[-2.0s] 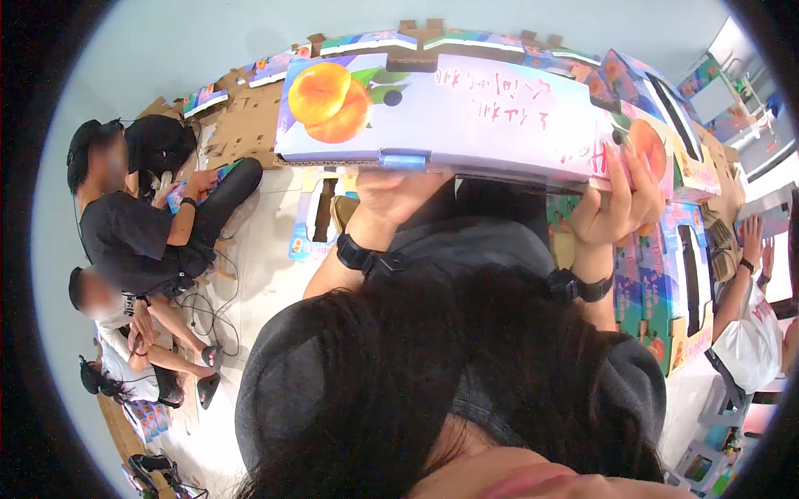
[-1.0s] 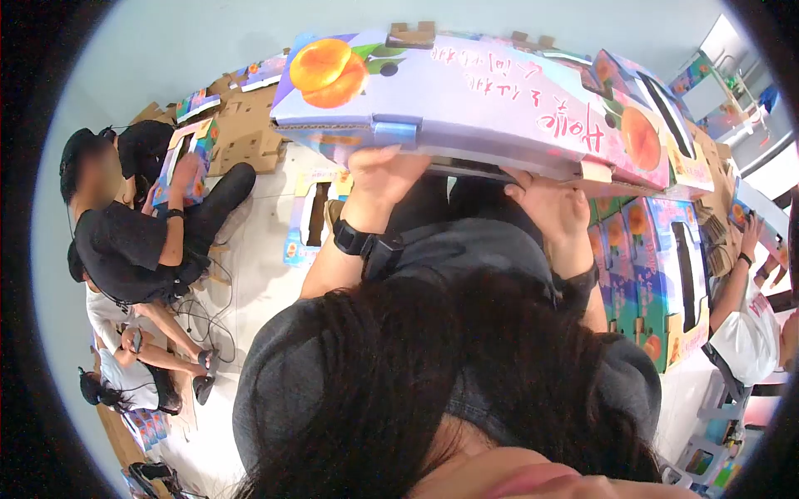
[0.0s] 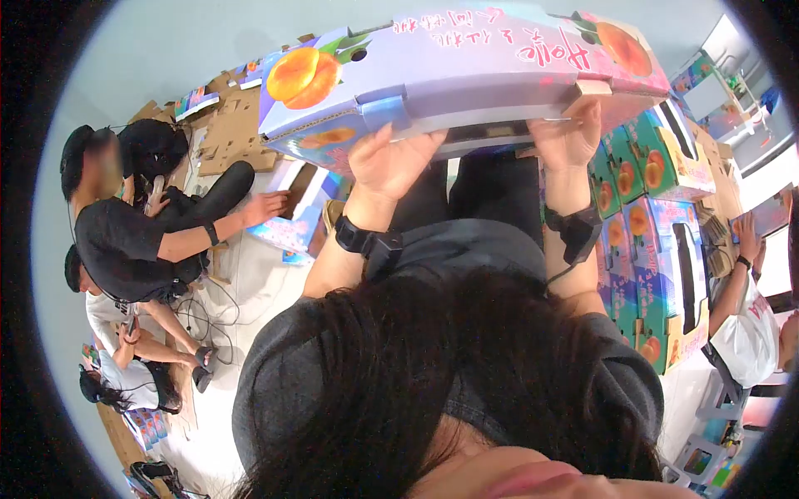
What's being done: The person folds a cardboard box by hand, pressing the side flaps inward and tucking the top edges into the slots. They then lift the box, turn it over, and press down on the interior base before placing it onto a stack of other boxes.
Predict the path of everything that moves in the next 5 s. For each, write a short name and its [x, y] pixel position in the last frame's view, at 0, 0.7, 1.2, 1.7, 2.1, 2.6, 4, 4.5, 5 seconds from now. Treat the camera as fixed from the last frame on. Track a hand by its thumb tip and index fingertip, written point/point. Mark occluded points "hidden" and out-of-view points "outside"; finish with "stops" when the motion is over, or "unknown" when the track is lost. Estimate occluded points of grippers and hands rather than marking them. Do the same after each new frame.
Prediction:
colorful peach-print cardboard box: [464, 90] [465, 85] [463, 93] [462, 87] [453, 72] [455, 74] [716, 307] [694, 278] [699, 273]
left hand: [382, 129]/[407, 76] [389, 162]/[459, 146] [321, 150]/[281, 93] [373, 166]/[357, 130] [360, 134]/[348, 122] [359, 133]/[348, 123] [310, 137]/[349, 142] [353, 152]/[365, 154] [326, 149]/[331, 148]
right hand: [595, 106]/[591, 84] [598, 88]/[568, 58] [600, 101]/[568, 69] [602, 97]/[557, 69] [499, 127]/[514, 73] [496, 129]/[492, 78] [702, 339]/[742, 313] [684, 303]/[716, 283] [567, 243]/[546, 220]

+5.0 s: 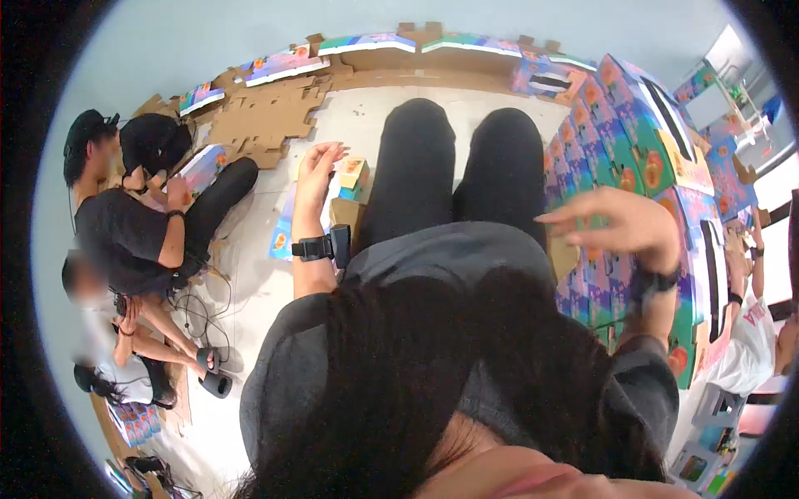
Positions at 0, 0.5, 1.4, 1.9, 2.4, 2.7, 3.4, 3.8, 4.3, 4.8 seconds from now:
colorful peach-print cardboard box: [300, 212] [300, 212] [321, 199] [312, 181] [290, 71] [366, 50] [488, 101] [479, 114] [475, 132] [469, 134]
left hand: [335, 146]/[339, 145] [304, 181]/[310, 184] [351, 223]/[319, 205] [340, 199]/[313, 192] [316, 125]/[280, 114] [366, 127]/[323, 91] [468, 181]/[453, 131] [465, 179]/[457, 145] [461, 230]/[460, 186] [418, 188]/[482, 180]
right hand: [571, 242]/[551, 219] [428, 191]/[464, 193] [440, 194]/[461, 190] [441, 194]/[464, 190] [448, 187]/[463, 179] [476, 140]/[495, 126] [512, 142]/[531, 122] [514, 165]/[524, 152] [609, 129]/[622, 96] [606, 141]/[618, 120]

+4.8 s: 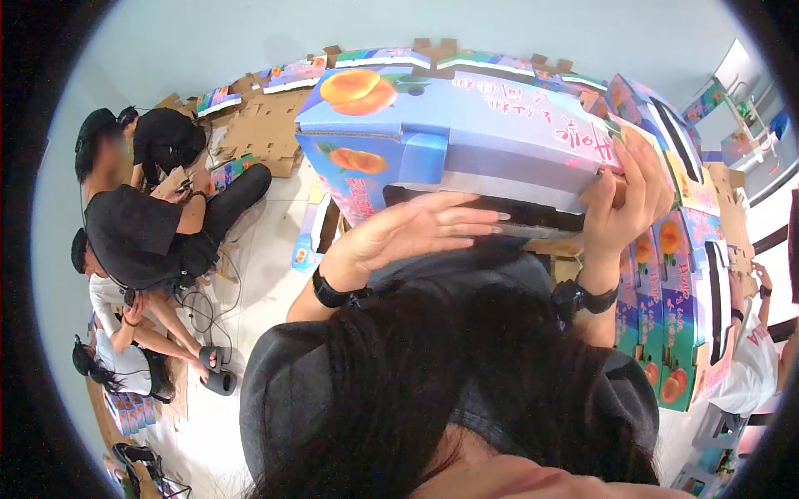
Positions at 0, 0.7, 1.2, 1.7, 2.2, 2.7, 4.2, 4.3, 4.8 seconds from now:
colorful peach-print cardboard box: [474, 156] [477, 160] [483, 150] [479, 154] [476, 158] [476, 157] [486, 140] stops
left hand: [423, 206]/[485, 200] [405, 170]/[446, 133] [416, 150]/[452, 114] [407, 157]/[445, 121] [411, 163]/[446, 124] [404, 168]/[443, 124] [493, 182]/[488, 165] [494, 179]/[487, 161] [483, 183]/[484, 162]
right hand: [607, 164]/[620, 143] [613, 177]/[624, 154] [619, 179]/[632, 155] [610, 181]/[625, 157] [610, 185]/[625, 161] [606, 189]/[623, 163] [511, 186]/[530, 168] [509, 182]/[530, 167] [506, 181]/[532, 173]

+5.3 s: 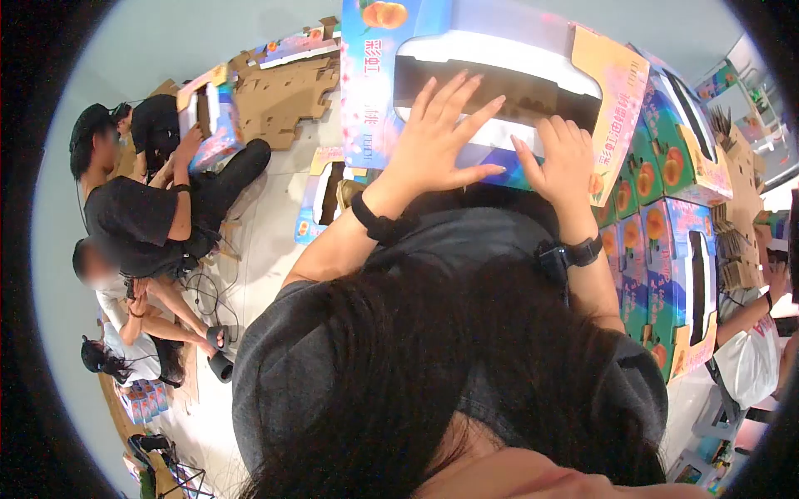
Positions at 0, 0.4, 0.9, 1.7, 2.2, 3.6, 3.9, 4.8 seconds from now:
colorful peach-print cardboard box: [491, 97] [492, 96] [489, 89] [452, 67] [429, 55] [553, 93] [550, 92] [536, 88]
left hand: [498, 170]/[501, 102] [496, 174]/[492, 108] [483, 137]/[484, 105] [373, 158]/[320, 115] [458, 183]/[448, 134] [468, 194]/[423, 104] [469, 188]/[433, 111] [451, 174]/[382, 96]
right hand: [515, 141]/[539, 134] [515, 146]/[536, 128] [505, 172]/[515, 116] [490, 158]/[534, 87] [409, 175]/[455, 98] [589, 162]/[591, 137] [601, 176]/[597, 143] [575, 168]/[582, 135]

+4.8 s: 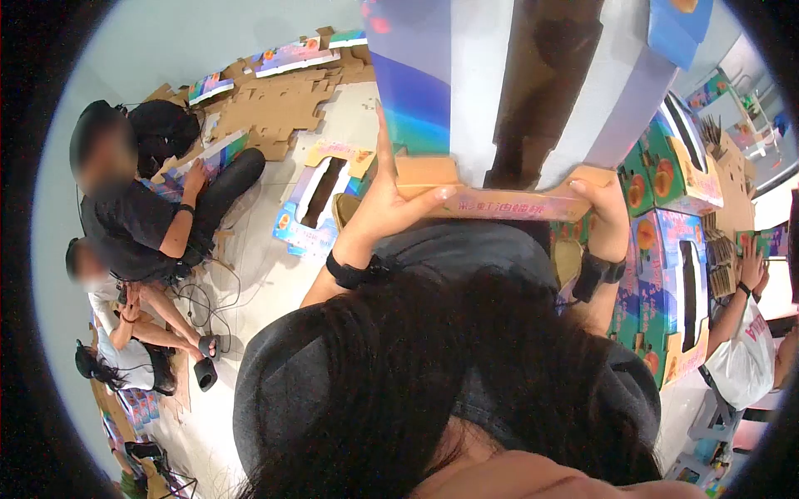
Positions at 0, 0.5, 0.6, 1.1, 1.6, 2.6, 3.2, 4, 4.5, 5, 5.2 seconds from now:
colorful peach-print cardboard box: [531, 106] [525, 101] [516, 101] [514, 94] [496, 94] [508, 99] [470, 102] [472, 102] [470, 100] [434, 93] [391, 144]
left hand: [447, 191]/[382, 113] [435, 190]/[378, 109] [425, 192]/[377, 106] [342, 170]/[352, 111] [427, 192]/[409, 142] [342, 148]/[365, 117] [411, 189]/[390, 148] [410, 182]/[387, 145] [404, 176]/[379, 115] [256, 188]/[316, 109] [259, 197]/[312, 132]
right hand: [567, 183]/[574, 151] [566, 170]/[571, 140] [564, 166]/[568, 138] [547, 150]/[546, 130] [506, 162]/[511, 139] [541, 167]/[563, 128] [531, 176]/[548, 126] [525, 185]/[536, 139] [530, 187]/[537, 145] [578, 218]/[629, 118] [589, 248]/[644, 152]

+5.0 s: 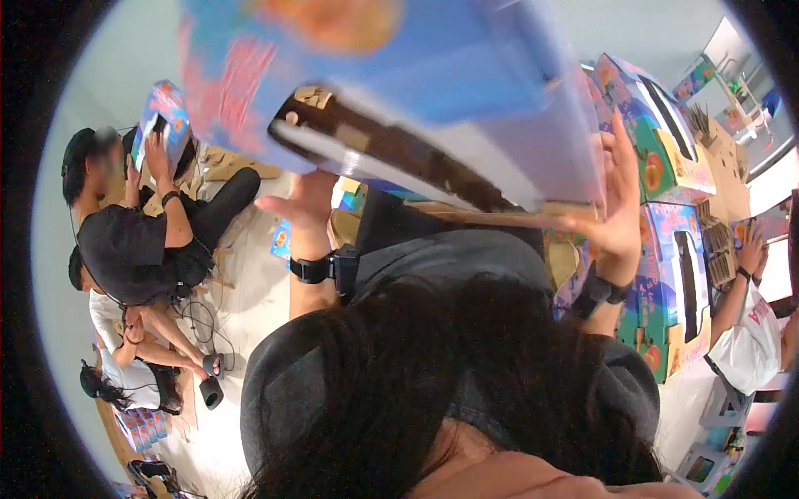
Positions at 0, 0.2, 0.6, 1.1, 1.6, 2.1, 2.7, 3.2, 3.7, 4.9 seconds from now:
colorful peach-print cardboard box: [412, 106] [374, 158] [430, 133] [451, 111] [459, 105] [465, 95] [512, 98] [751, 248] [719, 316] [701, 283]
left hand: [249, 207]/[303, 128] [253, 216]/[301, 150] [308, 192]/[335, 158] [336, 169]/[348, 139] [355, 168]/[356, 144] [365, 162]/[373, 142] [364, 171]/[369, 140] [320, 151]/[340, 140] [274, 155]/[292, 144] [237, 185]/[247, 181]
right hand: [562, 218]/[608, 113] [574, 247]/[623, 146] [598, 231]/[639, 150] [599, 151]/[662, 118] [471, 174]/[479, 139] [480, 163]/[492, 112] [536, 187]/[545, 126] [715, 299]/[760, 277] [695, 342]/[734, 310] [467, 213]/[465, 192]

